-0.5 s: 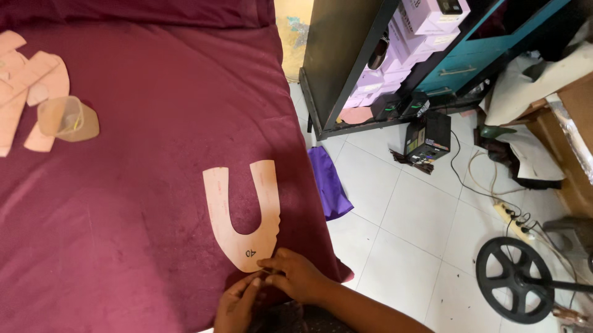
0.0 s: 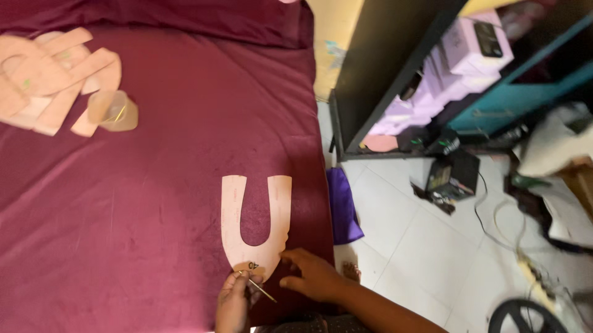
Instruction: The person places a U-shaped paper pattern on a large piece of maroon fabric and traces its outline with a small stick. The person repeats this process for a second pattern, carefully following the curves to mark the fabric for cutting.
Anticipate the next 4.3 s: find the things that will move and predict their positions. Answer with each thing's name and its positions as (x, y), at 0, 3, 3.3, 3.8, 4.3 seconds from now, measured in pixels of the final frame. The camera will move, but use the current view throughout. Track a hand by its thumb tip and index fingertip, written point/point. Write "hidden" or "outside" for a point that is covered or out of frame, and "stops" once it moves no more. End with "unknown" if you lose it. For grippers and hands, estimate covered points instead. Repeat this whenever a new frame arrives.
small thin marking stick: (260, 289) hidden hidden hidden (305, 259)
right hand: (283, 286)/(281, 256) (457, 78)/(452, 70) (371, 203)/(359, 199) (340, 298)/(327, 300) (310, 270)/(305, 270)

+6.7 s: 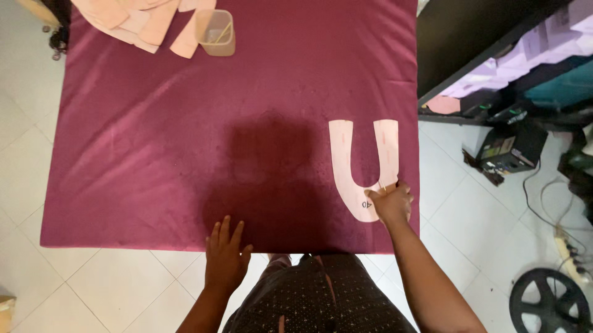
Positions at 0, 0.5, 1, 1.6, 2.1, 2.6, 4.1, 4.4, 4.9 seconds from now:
U-shaped paper pattern marked 40: (363, 196) (416, 195) (351, 208) (346, 200) stops
small thin marking stick: (383, 189) (457, 205) (393, 200) (384, 188) (376, 188) (385, 180) (386, 184) (385, 183) (386, 175)
left hand: (252, 244)/(241, 218) (240, 246)/(237, 221) (239, 249)/(236, 224) (243, 240)/(235, 221) (319, 199)/(305, 167) (318, 196)/(311, 169) (311, 195)/(309, 174) (314, 197)/(310, 175) (317, 199)/(310, 176)
right hand: (362, 188)/(406, 179) (437, 190)/(439, 198) (373, 193)/(381, 191) (364, 187)/(372, 189) (361, 194)/(372, 196) (371, 189)/(378, 167) (371, 195)/(376, 174) (372, 195)/(375, 175) (373, 181)/(378, 166)

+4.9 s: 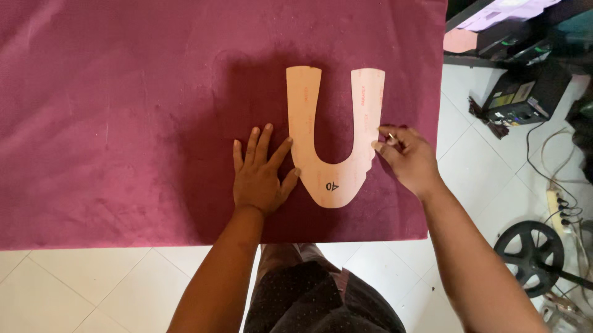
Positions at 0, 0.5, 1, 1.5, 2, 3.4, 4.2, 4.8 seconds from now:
small thin marking stick: (392, 138) (394, 77) (398, 78) (401, 80) (402, 80) (373, 176) (371, 182) (369, 185)
left hand: (298, 171)/(289, 140) (298, 171)/(287, 138) (295, 170)/(288, 139) (294, 171)/(287, 140) (283, 168)/(283, 141) (298, 167)/(291, 140) stops
right hand: (374, 145)/(381, 125) (363, 100)/(379, 64) (365, 101)/(380, 75) (372, 102)/(381, 77) (374, 102)/(383, 77) (361, 181)/(375, 170) (384, 186)/(381, 177) (366, 188)/(370, 178)

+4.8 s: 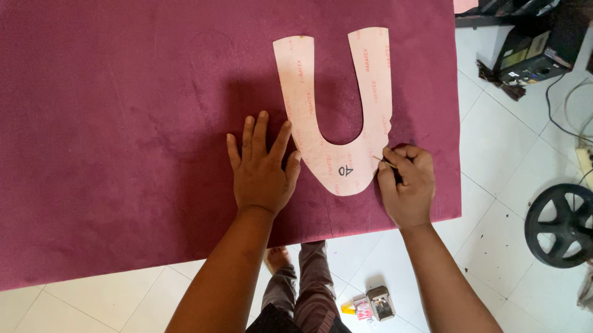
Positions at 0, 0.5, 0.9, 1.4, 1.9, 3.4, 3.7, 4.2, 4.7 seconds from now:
small thin marking stick: (385, 162) (386, 162) (385, 160) (405, 164) (389, 168) (351, 168) (348, 166) (391, 110) (390, 110)
right hand: (382, 165)/(385, 153) (383, 163)/(384, 151) (381, 161)/(382, 151) (403, 160)/(401, 150) (380, 162)/(385, 151) (346, 162)/(343, 146) (348, 163)/(344, 145) (376, 108)/(388, 81) (379, 114)/(386, 85)

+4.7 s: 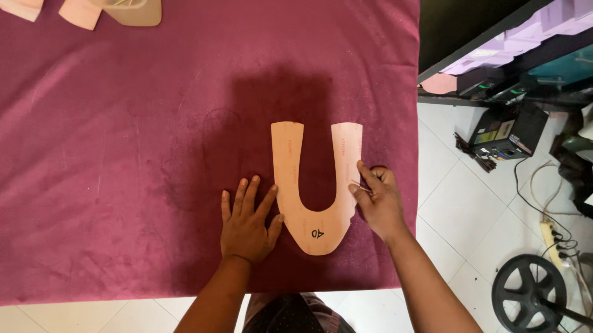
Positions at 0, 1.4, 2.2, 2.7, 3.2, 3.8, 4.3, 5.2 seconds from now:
small thin marking stick: (361, 187) (276, 188) hidden hidden hidden (282, 119) (298, 124) (315, 125)
left hand: (281, 217)/(273, 187) (312, 228)/(301, 213) (307, 228)/(298, 200) (300, 212)/(298, 203) (310, 211)/(303, 186) (302, 166)/(287, 143) (301, 177)/(288, 143) (290, 186)/(295, 151)
right hand: (352, 188)/(361, 166) (274, 191)/(277, 189) (282, 168)/(277, 170) (283, 138)/(283, 138) (281, 141)/(280, 141) (282, 120)/(282, 117) (296, 126)/(292, 121) (313, 126)/(315, 126)

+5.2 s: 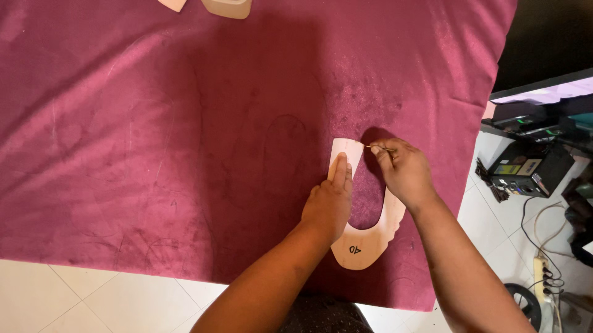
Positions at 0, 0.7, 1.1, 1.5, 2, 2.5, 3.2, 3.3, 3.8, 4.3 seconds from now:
small thin marking stick: (375, 147) (368, 149) (354, 193) (354, 227) (391, 209) (387, 230) (389, 217) (380, 232) (368, 230) (373, 232)
left hand: (337, 200)/(347, 166) (328, 205)/(344, 167) (327, 209)/(346, 166) (332, 218)/(346, 164) (335, 229)/(347, 164) (339, 233)/(347, 163) stops
right hand: (374, 149)/(375, 147) (375, 154)/(373, 152) (362, 202)/(358, 197) (360, 235)/(353, 226) (400, 220)/(393, 211) (392, 233)/(388, 227) (393, 227)/(390, 223) (386, 233)/(383, 232) (375, 236)/(368, 234) (375, 236)/(371, 233)

